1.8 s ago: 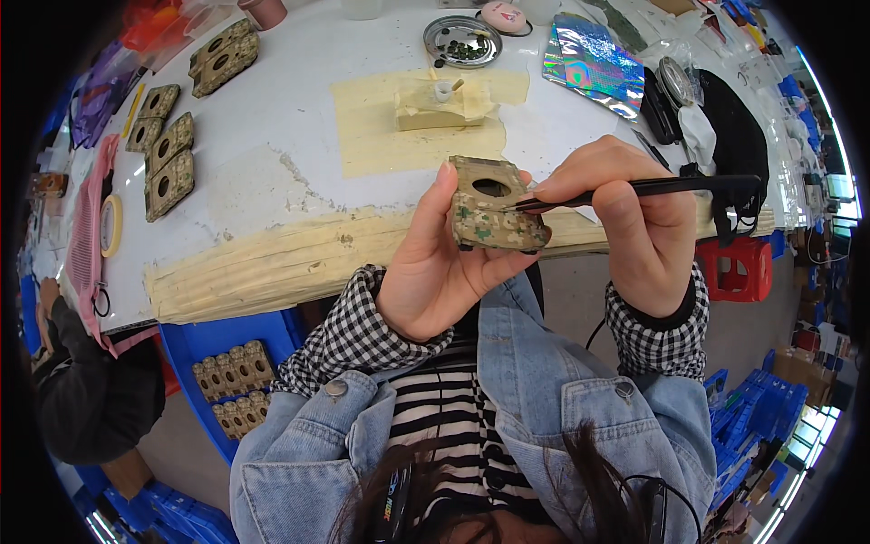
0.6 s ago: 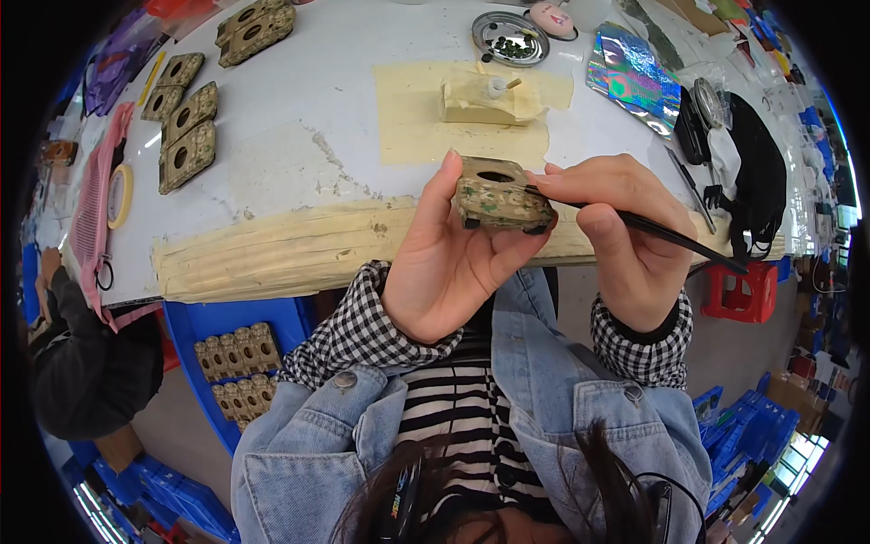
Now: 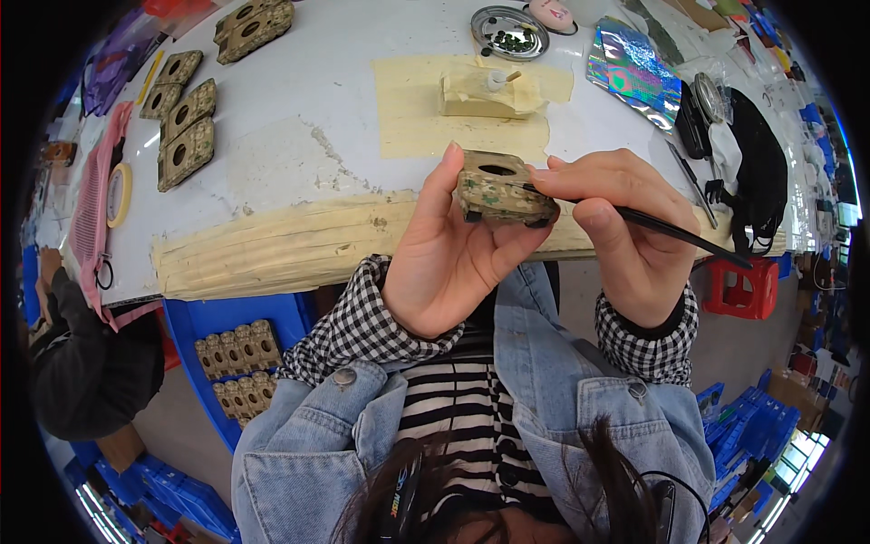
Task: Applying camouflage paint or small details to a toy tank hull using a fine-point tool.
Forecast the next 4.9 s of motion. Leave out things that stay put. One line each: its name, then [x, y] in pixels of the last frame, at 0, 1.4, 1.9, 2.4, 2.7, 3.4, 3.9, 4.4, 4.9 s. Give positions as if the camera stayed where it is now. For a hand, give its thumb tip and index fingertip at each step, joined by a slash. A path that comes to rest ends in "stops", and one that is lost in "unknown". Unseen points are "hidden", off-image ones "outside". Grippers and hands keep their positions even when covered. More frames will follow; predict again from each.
camouflage toy tank hull: [503, 189] [471, 176] [475, 178] [475, 177] [476, 176] [469, 178] [521, 207] [558, 222] [556, 220]
black tweezers: hidden [575, 116] [621, 162] [619, 165] [618, 165] [565, 103] [685, 218] [673, 208] [670, 208]
needle applicator with yellowish handle: [513, 76] [509, 72] [557, 136] [554, 139] [553, 138] [508, 68] [496, 62] stops
left hand: [439, 148]/[524, 154] [411, 140]/[499, 143] [409, 145]/[506, 150] unknown

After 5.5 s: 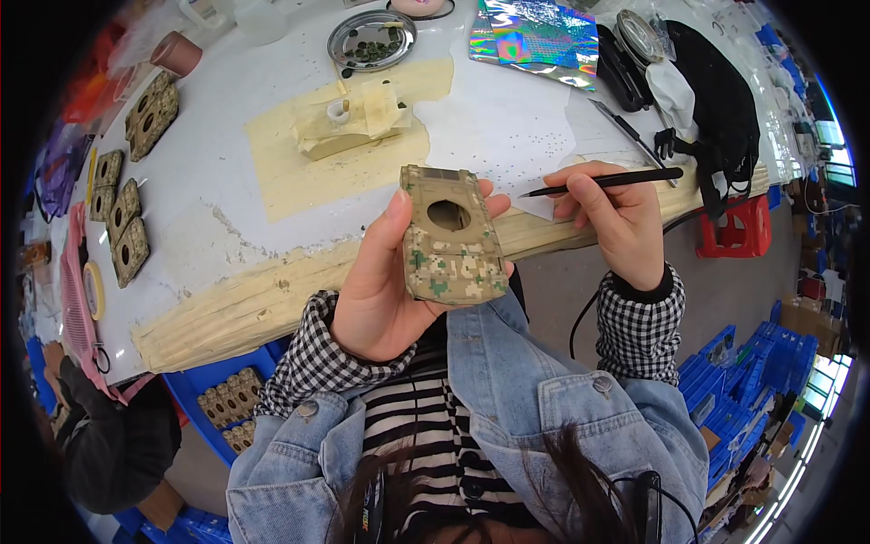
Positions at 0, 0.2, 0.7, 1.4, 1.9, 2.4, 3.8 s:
camouflage toy tank hull: [453, 237] [453, 237] [452, 237] [453, 237] [454, 236] [451, 238] [435, 241]
black tweezers: [604, 181] [603, 182] [602, 183] [603, 180] [602, 181] [602, 203] [575, 228]
right hand: [573, 178]/[552, 183] [572, 179]/[551, 183] [572, 178]/[551, 185] [573, 176]/[551, 184] [572, 176]/[551, 182] [566, 206]/[555, 189] [530, 230]/[527, 193]

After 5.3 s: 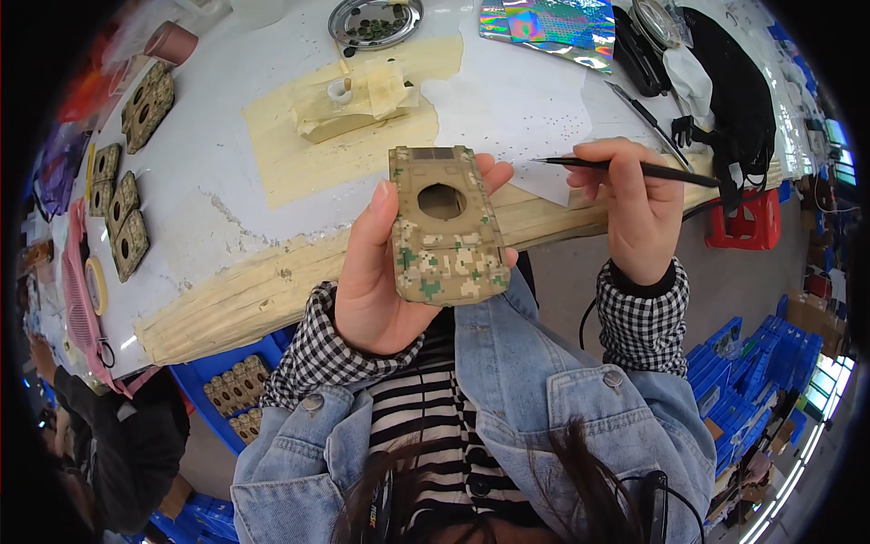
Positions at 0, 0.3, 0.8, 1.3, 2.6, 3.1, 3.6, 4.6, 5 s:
camouflage toy tank hull: [446, 226] [438, 230] [435, 234] [442, 248] [441, 272] [435, 272] [429, 267] [413, 230] [408, 228]
black tweezers: [628, 167] [610, 146] [605, 147] [613, 153] [612, 136] [605, 133] [597, 131] [604, 251] [588, 259]
left hand: [347, 172]/[463, 154] [361, 170]/[465, 144] [350, 172]/[466, 145] [355, 184]/[475, 150] [364, 256]/[484, 174] [354, 258]/[480, 176] [340, 249]/[470, 165] [322, 201]/[438, 186] [318, 203]/[431, 185]
right hand: [612, 156]/[574, 150] [609, 126]/[555, 143] [606, 126]/[554, 142] [610, 133]/[560, 144] [618, 116]/[557, 135] [607, 112]/[547, 135] [604, 111]/[541, 131] [541, 259]/[486, 247] [512, 268]/[471, 248]

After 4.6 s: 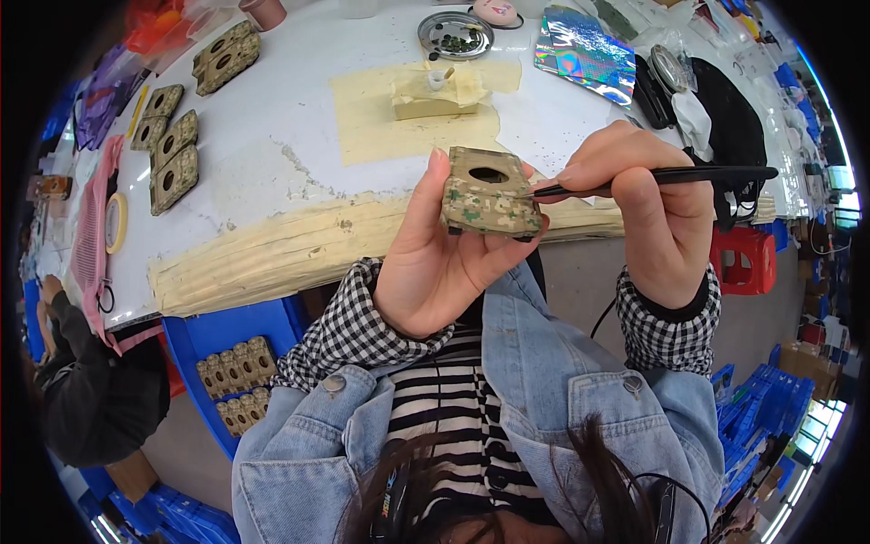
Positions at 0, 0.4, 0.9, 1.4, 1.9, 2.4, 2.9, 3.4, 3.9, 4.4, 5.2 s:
camouflage toy tank hull: [491, 193] [485, 192] [484, 193] [485, 191] [484, 191] [485, 190] [485, 190] [485, 189] [484, 190] [483, 191] [468, 189]
black tweezers: [652, 177] [644, 180] [639, 180] [636, 178] [635, 177] [635, 177] [630, 170] [626, 169] [625, 170] [622, 169] [655, 122]
right hand: [617, 180]/[577, 179] [600, 183]/[566, 179] [596, 185]/[563, 177] [595, 181]/[559, 175] [596, 180]/[561, 174] [599, 178]/[561, 173] [617, 168]/[564, 169] [600, 167]/[558, 165] [592, 171]/[555, 167] [594, 171]/[556, 166] [686, 127]/[615, 84]

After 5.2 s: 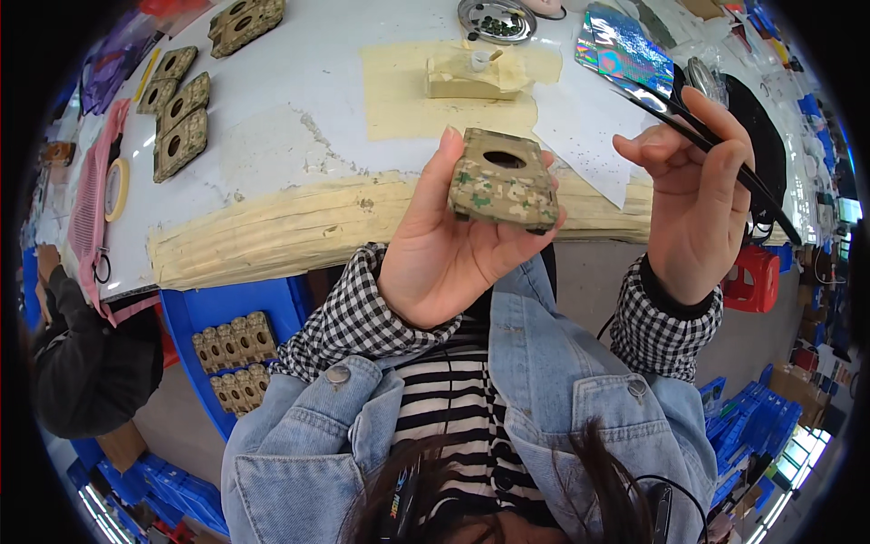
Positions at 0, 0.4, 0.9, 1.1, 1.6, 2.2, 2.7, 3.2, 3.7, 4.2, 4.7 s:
camouflage toy tank hull: [504, 180] [418, 204] [349, 151] [343, 150] [358, 149] [374, 123] [379, 111] [376, 91] [372, 95] [357, 95] [357, 81]
black tweezers: [711, 143] [683, 152] [629, 160] [619, 156] [619, 156] [596, 108] [570, 89] [576, 87] [586, 84] stops
left hand: [426, 134]/[543, 155] [335, 145]/[485, 129] [283, 132]/[419, 88] [281, 135]/[409, 87] [292, 134]/[414, 93] [302, 116]/[430, 86] [306, 107]/[432, 77] [313, 86]/[419, 52] [313, 87]/[425, 50] [283, 96]/[402, 51] [288, 88]/[390, 49]
right hand: [741, 155]/[675, 95] [675, 127]/[649, 125] [600, 115]/[606, 123] [588, 118]/[593, 127] [583, 116]/[590, 124] [554, 68]/[559, 49] [523, 57]/[530, 41] [534, 51]/[539, 37] [545, 50]/[549, 39] [549, 44]/[548, 38] [537, 45]/[543, 36]

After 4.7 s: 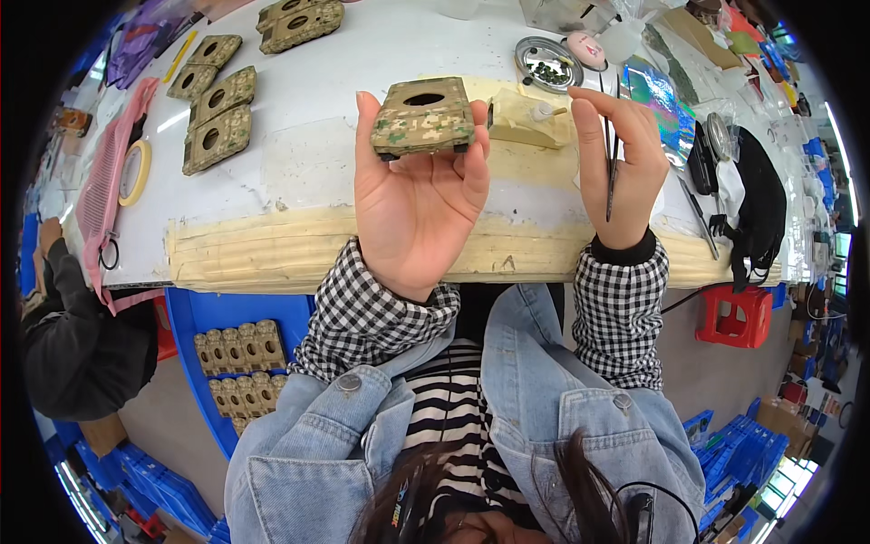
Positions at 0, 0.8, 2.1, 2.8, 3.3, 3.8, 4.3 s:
camouflage toy tank hull: [423, 117] [440, 117] [499, 162] [496, 164] [450, 168] [511, 202] [560, 221]
black tweezers: [612, 147] [641, 167] [664, 176] [690, 167] [606, 129] [726, 229] [699, 228]
needle applicator with yellowish handle: [560, 110] [598, 105] [603, 140] [645, 120] [560, 92] [550, 102] [550, 102]
left hand: [355, 109]/[457, 92] [371, 100]/[465, 98] [426, 123]/[542, 143] [422, 127]/[537, 143] [389, 140]/[494, 138] [459, 148]/[560, 168] [514, 149]/[590, 176]
right hand: [577, 105]/[584, 97] [612, 108]/[617, 103] [636, 128]/[604, 123] [671, 112]/[635, 102] [578, 87]/[584, 77] [741, 232]/[732, 185] [682, 215]/[674, 203]

